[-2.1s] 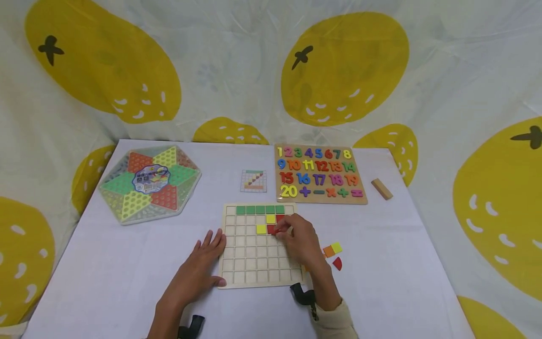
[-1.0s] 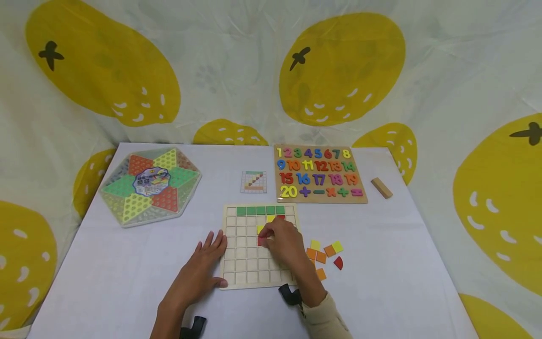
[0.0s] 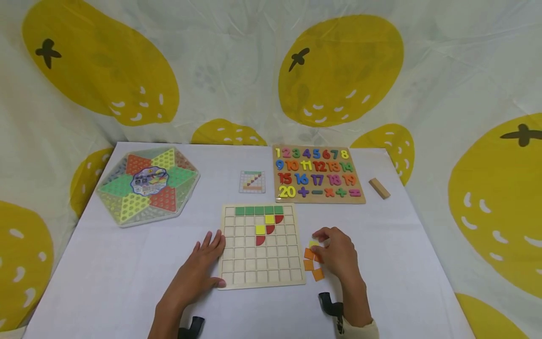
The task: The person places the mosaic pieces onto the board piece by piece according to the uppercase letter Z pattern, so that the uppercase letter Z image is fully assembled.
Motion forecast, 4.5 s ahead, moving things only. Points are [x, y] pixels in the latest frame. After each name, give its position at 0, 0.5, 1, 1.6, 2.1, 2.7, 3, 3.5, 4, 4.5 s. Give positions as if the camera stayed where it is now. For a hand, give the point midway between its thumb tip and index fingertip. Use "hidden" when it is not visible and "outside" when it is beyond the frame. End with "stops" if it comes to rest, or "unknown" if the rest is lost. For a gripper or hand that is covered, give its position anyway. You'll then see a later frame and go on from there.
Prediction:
yellow square tile: [313, 244] [311, 241] [288, 237] [257, 236] [250, 239] stops
right hand: [318, 244] [315, 243] [294, 236] [264, 237] [255, 239] [260, 239] [278, 234] [313, 237] [328, 250] [339, 250]

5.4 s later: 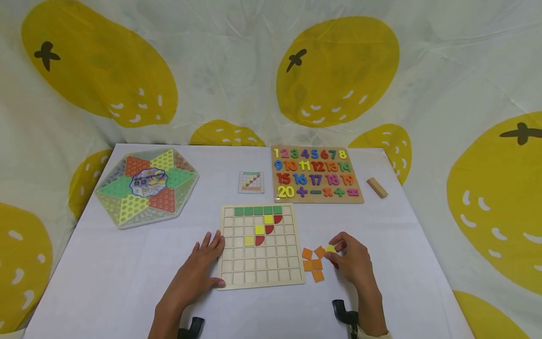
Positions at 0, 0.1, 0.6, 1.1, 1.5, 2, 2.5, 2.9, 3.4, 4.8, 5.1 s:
red quarter-circle tile: hidden hidden hidden [340, 263] [331, 262] [281, 253] [254, 251] [248, 252] stops
right hand: [334, 251] [333, 251] [328, 254] [346, 264] [335, 263] [287, 254] [259, 250] [252, 251] [254, 253] [331, 255] [330, 252]

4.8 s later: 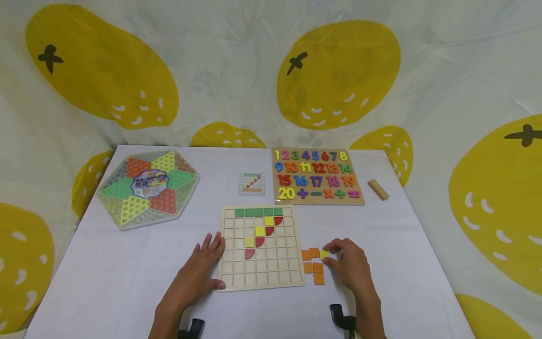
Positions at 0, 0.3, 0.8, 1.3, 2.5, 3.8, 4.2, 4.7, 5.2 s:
yellow square tile: [324, 253] [323, 252] [294, 250] [260, 254] [238, 255] stops
right hand: [331, 257] [330, 253] [302, 251] [265, 253] [252, 254] [319, 250] [320, 251] [323, 253] [314, 244]

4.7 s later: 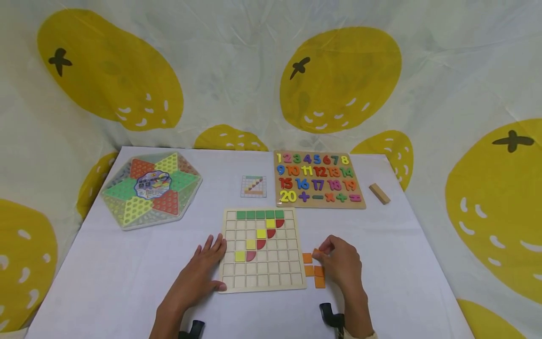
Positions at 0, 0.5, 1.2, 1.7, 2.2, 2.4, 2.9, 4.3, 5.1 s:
orange square tile: [316, 252] [313, 248] [258, 261] [243, 265] [240, 269] stops
orange square tile: [307, 258] [307, 258] [307, 258] [307, 258] [307, 258] [307, 258] hidden [308, 255] [272, 262]
right hand: [324, 255] [315, 246] [263, 260] [249, 266] [246, 270] [246, 268] [289, 253] [313, 257] [277, 261]

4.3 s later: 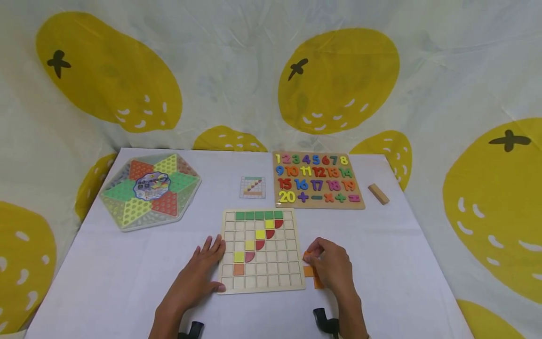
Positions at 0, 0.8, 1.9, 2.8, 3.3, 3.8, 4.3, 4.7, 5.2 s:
orange square tile: [307, 255] [271, 262] [250, 269] stops
orange square tile: [308, 271] [308, 271] [308, 271] [308, 271] [308, 268] [287, 266] [265, 268] stops
right hand: [312, 257] [276, 262] [256, 269] [311, 274] [311, 268] [293, 265] [271, 267] [266, 270] [279, 269]

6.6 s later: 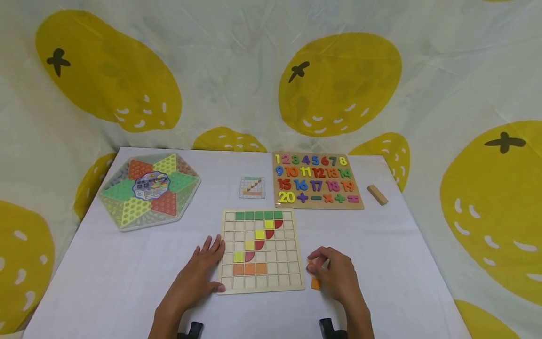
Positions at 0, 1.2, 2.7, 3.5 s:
orange square tile: [312, 265] [273, 268] stops
right hand: [314, 267] [278, 268] [318, 279] unknown

